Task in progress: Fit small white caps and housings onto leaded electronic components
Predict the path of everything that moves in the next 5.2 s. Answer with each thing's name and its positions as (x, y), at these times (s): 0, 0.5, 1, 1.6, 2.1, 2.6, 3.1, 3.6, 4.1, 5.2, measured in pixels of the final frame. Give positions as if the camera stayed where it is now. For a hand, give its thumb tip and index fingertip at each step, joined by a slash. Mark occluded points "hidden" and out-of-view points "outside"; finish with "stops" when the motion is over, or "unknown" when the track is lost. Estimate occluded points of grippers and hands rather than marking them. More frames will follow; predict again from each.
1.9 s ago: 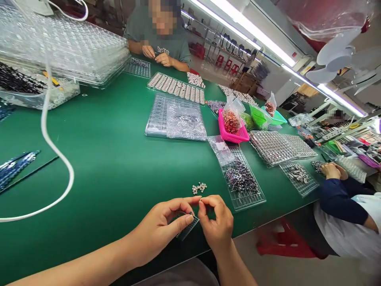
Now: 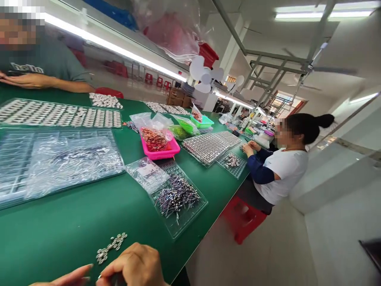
small white cap: hidden hidden hidden (107, 283) outside outside outside outside outside outside

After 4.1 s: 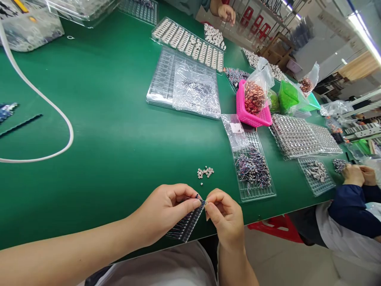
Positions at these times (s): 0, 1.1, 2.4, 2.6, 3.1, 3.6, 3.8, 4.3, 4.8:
single leaded component: hidden hidden hidden hidden hidden hidden hidden (203, 205) (212, 203)
left hand: (205, 202)/(201, 208) (204, 202)/(199, 209) (200, 203)/(197, 216) (200, 204)/(197, 216) (199, 205)/(197, 218) (200, 204)/(197, 216) (200, 200)/(199, 209) (201, 207)/(198, 218) (203, 206)/(196, 217)
right hand: (206, 204)/(206, 208) (207, 204)/(207, 206) (200, 208)/(202, 207) (200, 208)/(202, 207) (199, 208)/(202, 207) (200, 206)/(202, 206) (202, 202)/(202, 203) (205, 209)/(205, 208) (226, 204)/(223, 206)

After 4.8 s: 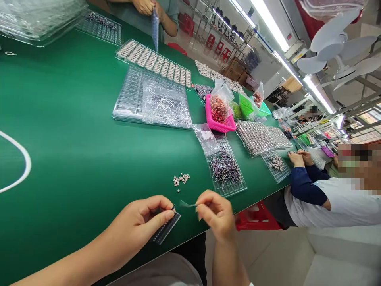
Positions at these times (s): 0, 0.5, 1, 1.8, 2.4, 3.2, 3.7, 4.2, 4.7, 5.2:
dark strip of leaded components: (167, 227) (156, 210) (156, 210) (167, 215) (165, 216) (166, 217) (166, 219) (166, 216) stops
small white cap: (178, 191) (178, 191) (179, 194) (181, 199) (181, 200) (183, 199) (183, 196) (181, 193) (180, 200) (179, 201)
single leaded component: (188, 205) (212, 179) hidden hidden hidden hidden hidden hidden hidden hidden
left hand: (178, 208)/(172, 222) (168, 188)/(164, 197) (167, 189)/(163, 197) (173, 203)/(172, 212) (172, 200)/(169, 210) (168, 217)/(176, 218) (167, 221)/(176, 221) (170, 208)/(170, 216) (171, 199)/(169, 206) (172, 198)/(171, 205)
right hand: (200, 203)/(199, 206) (214, 185)/(211, 180) (182, 191)/(178, 196) (186, 201)/(184, 201) (184, 201)/(182, 200) (185, 201)/(183, 205) (186, 199)/(184, 200) (186, 198)/(183, 198) (182, 203)/(181, 205) (181, 204)/(179, 206)

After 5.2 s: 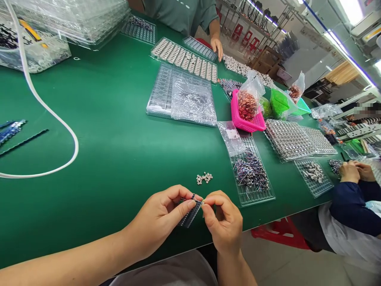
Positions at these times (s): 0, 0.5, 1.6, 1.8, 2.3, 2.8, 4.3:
dark strip of leaded components: (190, 214) (190, 214) (184, 228) stops
left hand: (198, 199)/(196, 205) (199, 199)/(194, 206) (199, 203)/(194, 210) (199, 202)/(195, 209) (199, 202)/(195, 208) (199, 203)/(194, 210) (199, 202)/(195, 213)

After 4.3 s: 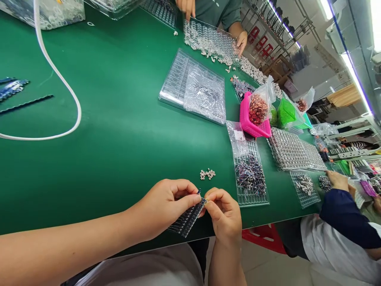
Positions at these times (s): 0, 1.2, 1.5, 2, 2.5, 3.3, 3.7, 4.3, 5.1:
dark strip of leaded components: (188, 218) (186, 221) (186, 220) (185, 220) (190, 214) (190, 221) (192, 228) (188, 215) (187, 202)
single leaded component: hidden hidden hidden hidden hidden (203, 209) (204, 211) (254, 169) hidden
left hand: (206, 196)/(200, 206) (204, 200)/(197, 213) (203, 201)/(196, 214) (204, 202)/(198, 213) (205, 202)/(203, 207) (205, 209)/(195, 219) (210, 217)/(196, 224) (207, 201)/(194, 206) (202, 184)/(192, 194)
right hand: (207, 203)/(207, 202) (201, 206)/(202, 205) (200, 205)/(201, 205) (201, 205)/(202, 205) (206, 201)/(204, 201) (206, 212)/(205, 208) (209, 215)/(206, 209) (259, 173)/(254, 171) (217, 186)/(210, 179)

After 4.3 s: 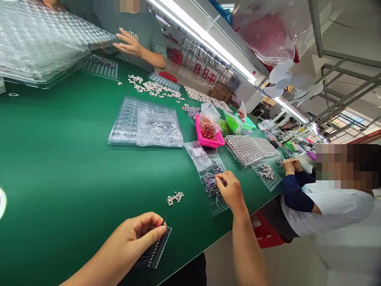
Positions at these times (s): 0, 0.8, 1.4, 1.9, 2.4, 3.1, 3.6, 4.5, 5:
dark strip of leaded components: (155, 248) (151, 235) (151, 235) (155, 235) (157, 234) (157, 231) (158, 231) (160, 232) (159, 235)
left hand: (170, 224)/(162, 236) (162, 210)/(156, 225) (163, 212)/(155, 224) (162, 218)/(157, 229) (163, 216)/(157, 228) (163, 216)/(157, 227) (165, 217)/(159, 227) (164, 221)/(164, 230) (163, 238)/(170, 237)
right hand: (219, 178)/(216, 178) (185, 206)/(177, 202) (182, 202)/(177, 205) (177, 219)/(172, 221) (177, 215)/(173, 214) (175, 218)/(172, 215) (176, 218)/(172, 215) (175, 219)/(174, 219) (178, 216)/(175, 219)

